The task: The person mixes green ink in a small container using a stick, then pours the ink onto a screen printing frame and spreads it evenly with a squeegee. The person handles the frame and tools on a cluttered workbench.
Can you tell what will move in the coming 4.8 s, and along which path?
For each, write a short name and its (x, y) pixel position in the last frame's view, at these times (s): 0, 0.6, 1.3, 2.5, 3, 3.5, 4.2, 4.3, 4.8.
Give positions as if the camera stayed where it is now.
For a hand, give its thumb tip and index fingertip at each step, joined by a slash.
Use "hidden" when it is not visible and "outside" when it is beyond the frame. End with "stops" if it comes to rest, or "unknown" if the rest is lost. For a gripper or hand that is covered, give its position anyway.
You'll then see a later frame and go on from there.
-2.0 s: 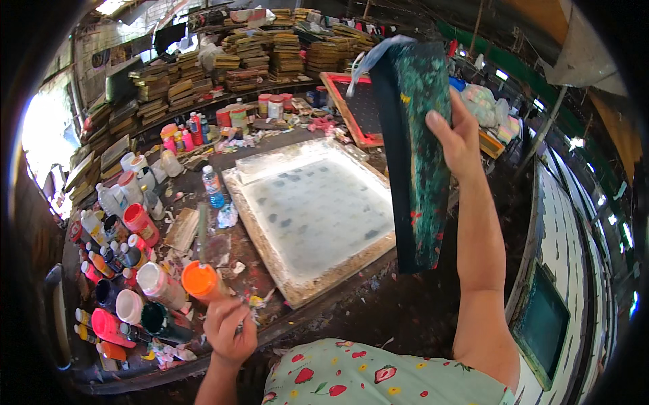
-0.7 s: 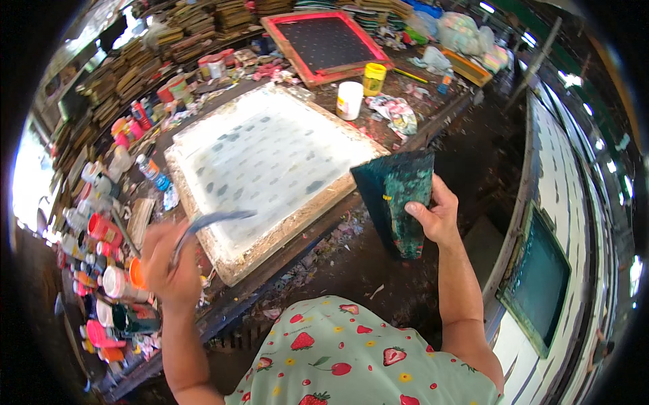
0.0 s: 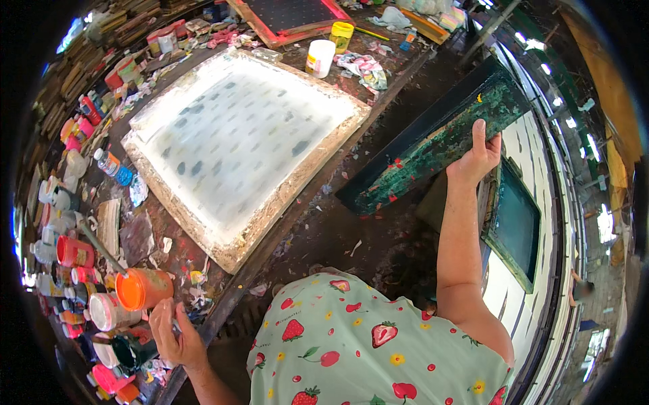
green ink-stained squeegee: (438, 140) (491, 167) (537, 190) (552, 200) (506, 179) (501, 181) (504, 185) (504, 187) (499, 202)
left hand: (174, 308)/(168, 303) (314, 200)/(316, 189) (468, 139)/(475, 136) (493, 124)/(495, 123) (499, 128)/(501, 128) (501, 133)/(503, 133) (503, 161)/(506, 160) (499, 170)/(504, 171) (502, 188)/(505, 191)
right hand: (478, 120)/(484, 116) (549, 168)/(540, 152) (570, 228)/(573, 222) (547, 209)/(555, 212) (501, 191)/(508, 189) (495, 192)/(502, 188) (493, 178)/(500, 175) (491, 175)/(498, 172) (482, 179)/(490, 177)

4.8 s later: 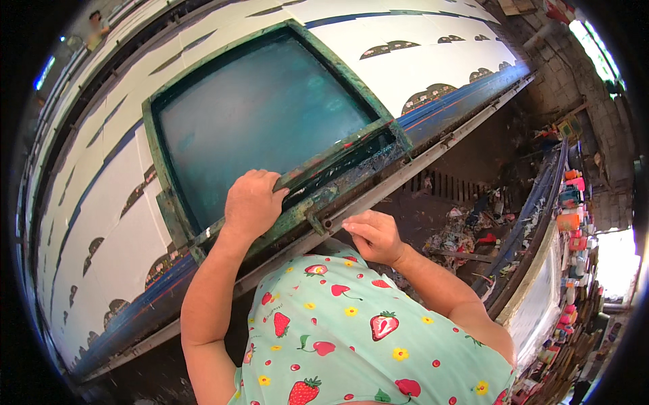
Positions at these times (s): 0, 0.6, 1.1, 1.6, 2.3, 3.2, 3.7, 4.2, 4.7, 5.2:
green ink-stained squeegee: (309, 172) (302, 76) (295, 138) (362, 12) (284, 193) (299, 198) stops
left hand: (284, 192)/(275, 182) (245, 140)/(239, 117) (285, 194)/(292, 170) (185, 281)/(176, 273) (152, 360)/(139, 360) (289, 326)/(286, 323) (276, 294)/(276, 289) (308, 308)/(312, 305) (299, 313)/(303, 309) (279, 309)/(283, 300)
right hand: (354, 231)/(347, 227) (305, 185)/(301, 161) (310, 148)/(306, 137) (356, 52)/(359, 30) (314, 181)/(286, 177) (380, 258)/(390, 262) (363, 251)/(379, 253) (347, 275)/(362, 280) (338, 271)/(347, 267) (333, 276)/(340, 270)

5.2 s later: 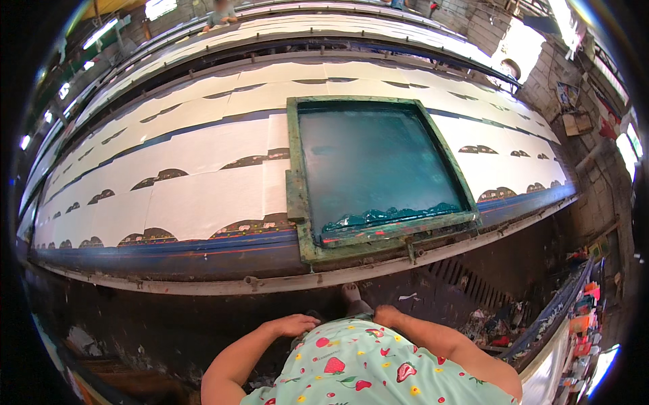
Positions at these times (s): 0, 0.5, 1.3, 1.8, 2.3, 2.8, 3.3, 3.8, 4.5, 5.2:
green ink-stained squeegee: (398, 229) (398, 229) (389, 242) (394, 246) (396, 245) (398, 225) (393, 248) (403, 275) (413, 308) (417, 309)
green screen printing frame: (375, 169) (375, 169) (371, 175) (374, 172) (377, 167) (372, 146) (335, 153) (326, 180) (300, 237) (311, 235)
left hand: (315, 328)/(319, 323) (271, 272)/(262, 239) (282, 204)/(262, 198) (263, 171)/(267, 195) (262, 171)/(270, 198) (243, 150)/(251, 166) (175, 215)/(186, 218) (166, 290)/(175, 284) (192, 400)/(204, 382) outside/(210, 389)
right hand: (371, 320)/(378, 319) (420, 301)/(418, 299) (467, 184)/(465, 172) (471, 183)/(463, 177) (483, 177)/(466, 171) (496, 157)/(478, 145) (492, 143)/(481, 115) (484, 145)/(475, 114) (466, 130)/(448, 103) (471, 139)/(466, 112)

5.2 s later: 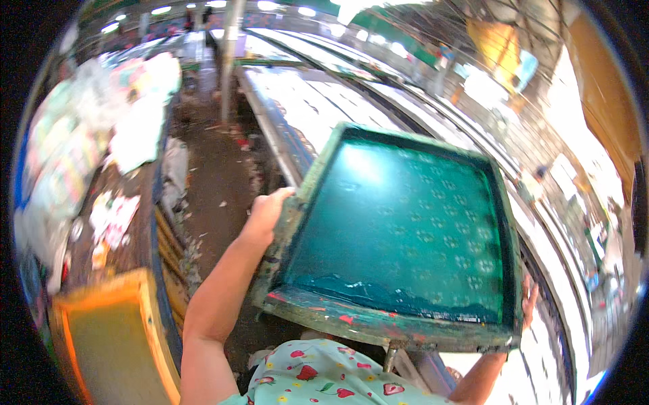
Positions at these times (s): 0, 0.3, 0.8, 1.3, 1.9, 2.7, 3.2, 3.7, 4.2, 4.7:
green ink-stained squeegee: (383, 321) (397, 323) (405, 322) (401, 316) (401, 316) (389, 297) (387, 274) (406, 290) (401, 281) (399, 278)
green screen printing frame: (401, 233) (411, 234) (414, 239) (413, 228) (410, 229) (405, 216) (412, 203) (430, 223) (425, 217) (428, 212)
left hand: (289, 188)/(296, 200) (283, 184)/(297, 200) (275, 194)/(280, 201) (291, 182)/(297, 192) (295, 179)/(294, 188) (311, 159)/(312, 169) (317, 146)/(309, 157) (326, 143)/(315, 153) (318, 146)/(312, 154) (330, 149)/(325, 156)
right hand: (526, 305)/(536, 282) (525, 302)/(535, 280) (515, 292)/(518, 270) (526, 294)/(528, 270) (517, 292)/(518, 268) (525, 296)/(524, 277) (530, 280)/(526, 263) (524, 274)/(515, 271) (520, 278)/(511, 274) (517, 286)/(511, 281)

